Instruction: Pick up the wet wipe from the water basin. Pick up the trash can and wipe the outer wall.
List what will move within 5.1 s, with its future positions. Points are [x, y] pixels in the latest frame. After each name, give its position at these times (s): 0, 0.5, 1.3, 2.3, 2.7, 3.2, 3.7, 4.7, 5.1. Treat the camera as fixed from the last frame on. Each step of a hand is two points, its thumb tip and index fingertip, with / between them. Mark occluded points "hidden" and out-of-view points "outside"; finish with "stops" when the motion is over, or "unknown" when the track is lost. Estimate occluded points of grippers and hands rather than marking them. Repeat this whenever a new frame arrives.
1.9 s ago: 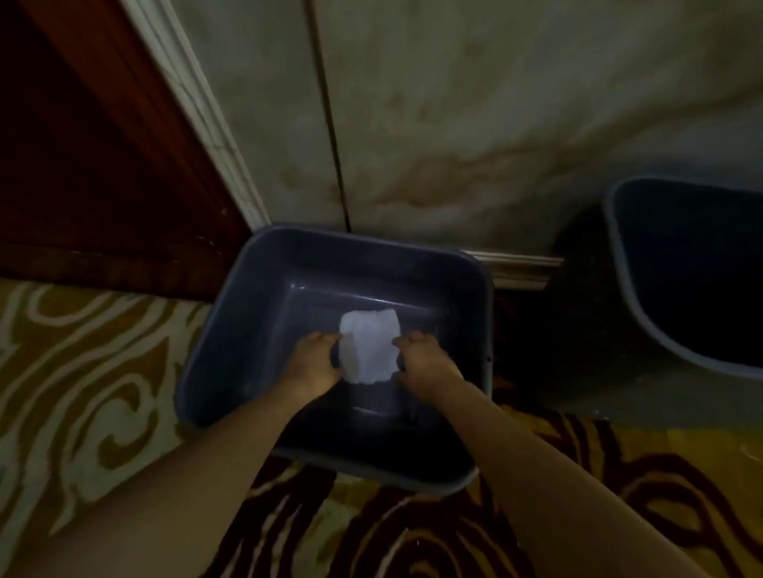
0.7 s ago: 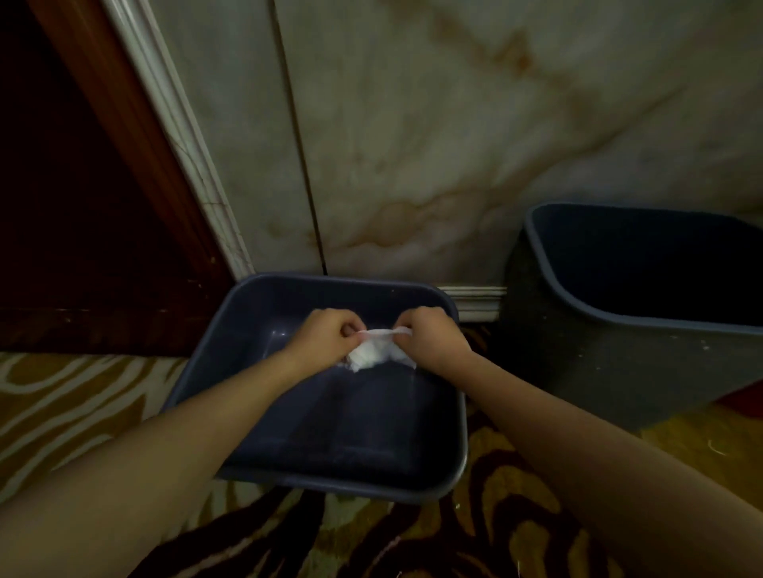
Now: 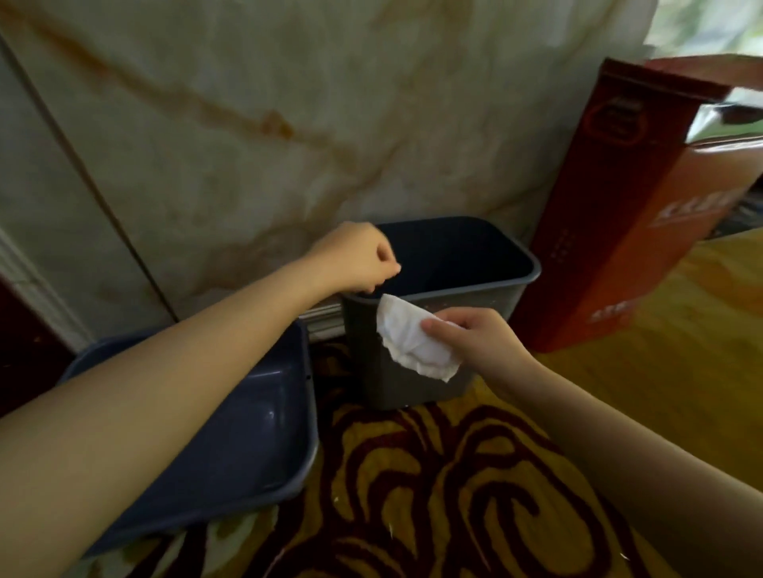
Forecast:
white wet wipe: [414, 338] [501, 386] [523, 248] [399, 306] [488, 309] [433, 291] [500, 324] [491, 334] [512, 349]
gray plastic trash can: [432, 304] [418, 312] [455, 347] [464, 398] [464, 396] [454, 348] [420, 338] [420, 334] [428, 336]
left hand: [398, 264]/[394, 274] [480, 294]/[468, 302] [436, 258]/[448, 270] [383, 328]/[394, 323] [389, 322]/[395, 322] [418, 272]/[425, 277] [430, 254]/[429, 254] [441, 243]/[431, 242] [457, 241]/[447, 239]
right hand: [420, 319]/[415, 333] [511, 367]/[502, 366] [542, 252]/[532, 227] [391, 321]/[388, 305] [478, 320]/[479, 306] [425, 311]/[416, 288] [486, 342]/[489, 321] [478, 351]/[481, 318] [501, 363]/[505, 332]

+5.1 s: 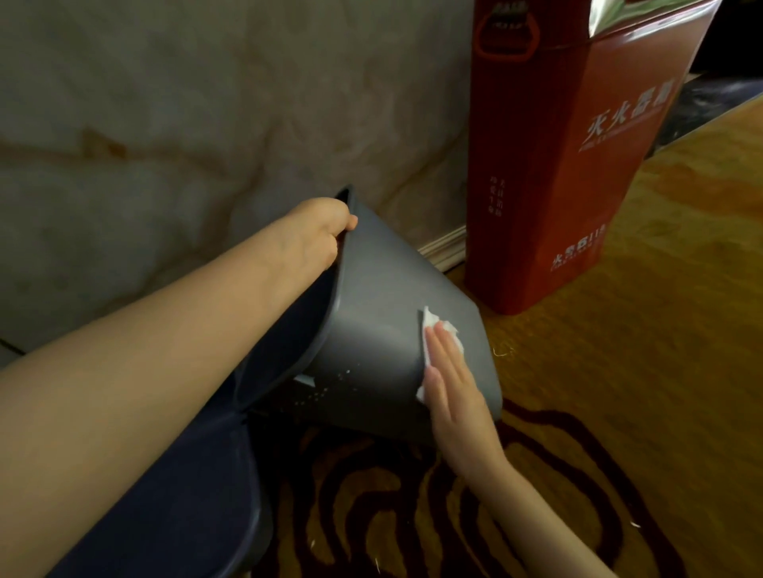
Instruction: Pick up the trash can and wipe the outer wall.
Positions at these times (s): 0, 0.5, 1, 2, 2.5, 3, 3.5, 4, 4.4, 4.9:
white wet wipe: [438, 340] [420, 329] [390, 279] [369, 280] [477, 291] [428, 254] [485, 277] [422, 267] [443, 228] [455, 234]
gray plastic trash can: [379, 331] [372, 329] [385, 332] [405, 314] [403, 305] [402, 301] [406, 297] [412, 290] [426, 275] [431, 275]
left hand: [355, 226]/[351, 226] [340, 342]/[375, 317] [372, 265]/[401, 256] [349, 200]/[356, 215] [361, 193]/[370, 200] [365, 187]/[374, 196] [369, 181]/[375, 186] [393, 163]/[400, 173] [403, 261]/[422, 234] [436, 237]/[464, 204]
right hand: [425, 361]/[427, 320] [408, 357]/[417, 308] [366, 325]/[374, 272] [348, 338]/[334, 283] [456, 314]/[463, 275] [414, 283]/[412, 239] [473, 289]/[475, 258] [400, 299]/[411, 250] [436, 246]/[438, 214] [436, 253]/[451, 214]

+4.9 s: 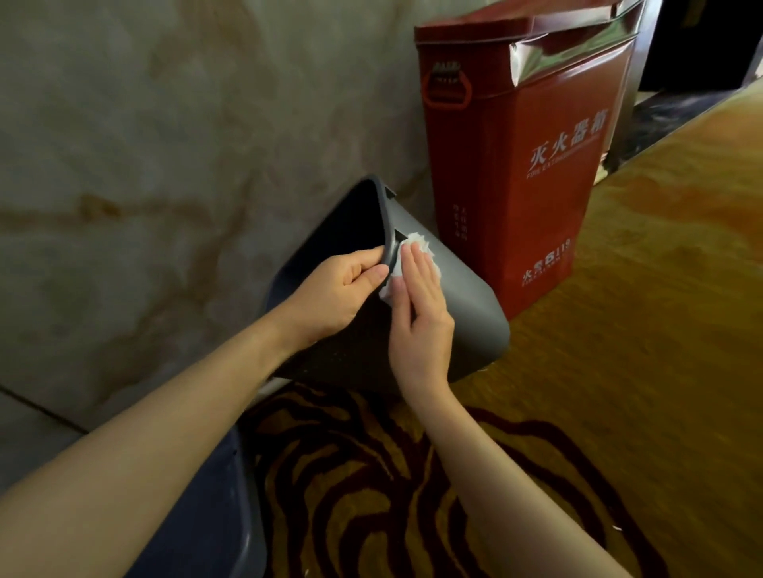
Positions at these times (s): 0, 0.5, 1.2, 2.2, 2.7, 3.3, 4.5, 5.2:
white wet wipe: [411, 262] [411, 259] [378, 248] [382, 268] [388, 274] [351, 267] [375, 310] [418, 321]
gray plastic trash can: [391, 300] [385, 324] [365, 328] [348, 361] [347, 350] [356, 352] [366, 336] [355, 338]
left hand: [392, 266]/[416, 236] [379, 246]/[406, 241] [353, 226]/[368, 241] [332, 250]/[354, 258] [326, 241]/[351, 246] [341, 236]/[360, 243] [352, 233]/[367, 240] [349, 283]/[356, 256]
right hand: [395, 280]/[407, 244] [402, 288]/[410, 249] [361, 276]/[365, 239] [370, 284]/[372, 255] [376, 302]/[377, 269] [334, 298]/[332, 261] [360, 343]/[362, 304] [410, 335]/[412, 310]

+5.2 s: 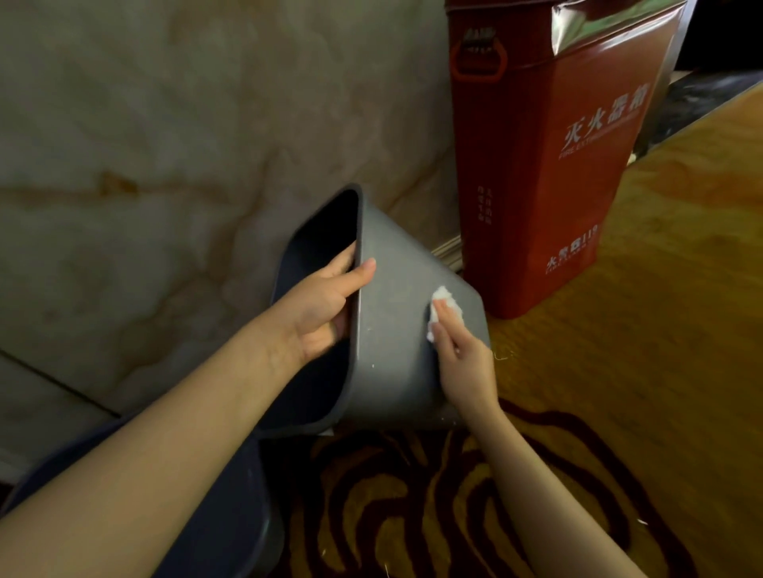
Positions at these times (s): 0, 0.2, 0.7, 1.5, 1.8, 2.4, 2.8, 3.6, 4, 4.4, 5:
white wet wipe: [442, 306] [379, 301] [470, 339] [418, 298] [418, 317] [486, 364] [423, 287] [507, 300] [385, 281] [386, 253] [446, 277]
gray plastic trash can: [379, 322] [384, 319] [373, 318] [387, 314] [385, 316] [391, 321] [395, 330] [385, 323] [384, 320] [397, 304] [395, 296]
left hand: [375, 265]/[380, 237] [376, 258]/[390, 239] [366, 245]/[377, 234] [403, 280]/[422, 295] [403, 281]/[411, 305] [392, 323]/[418, 316] [382, 248]/[377, 281] [319, 213]/[318, 227] [313, 214]/[311, 228] [354, 193]/[371, 212] [368, 221]/[388, 236]
right hand: [434, 321]/[435, 295] [365, 334]/[366, 290] [461, 355]/[467, 333] [413, 316]/[420, 282] [401, 357]/[416, 320] [477, 375]/[490, 353] [399, 320]/[409, 280] [504, 308]/[510, 289] [367, 318]/[363, 278] [374, 291]/[368, 249] [435, 293]/[435, 264]

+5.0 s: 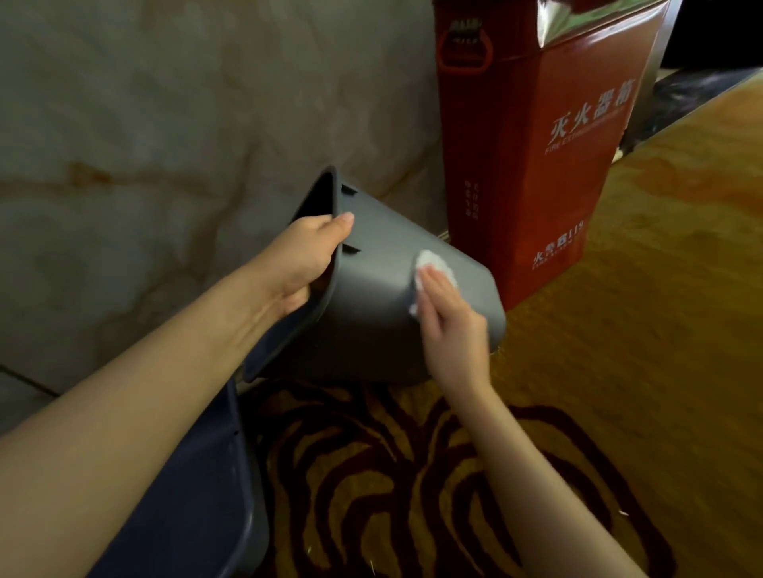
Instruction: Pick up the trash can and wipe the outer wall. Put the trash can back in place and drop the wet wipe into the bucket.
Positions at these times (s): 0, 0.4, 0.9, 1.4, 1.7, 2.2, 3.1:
white wet wipe: [432, 273] [431, 263] [482, 283] [358, 242] [316, 251] [461, 319] [418, 422]
gray plastic trash can: [379, 292] [381, 288] [361, 290] [335, 338] [351, 338] [331, 344] [390, 315]
left hand: [352, 215]/[373, 231] [363, 202]/[374, 219] [344, 242]/[360, 258] [289, 233]/[316, 251] [298, 227]/[322, 248] [344, 193]/[349, 224] [361, 324]/[357, 336]
right hand: [420, 290]/[421, 260] [425, 285]/[431, 259] [481, 290]/[483, 277] [362, 250]/[352, 233] [302, 305]/[296, 266] [459, 326]/[468, 306] [415, 418]/[402, 428]

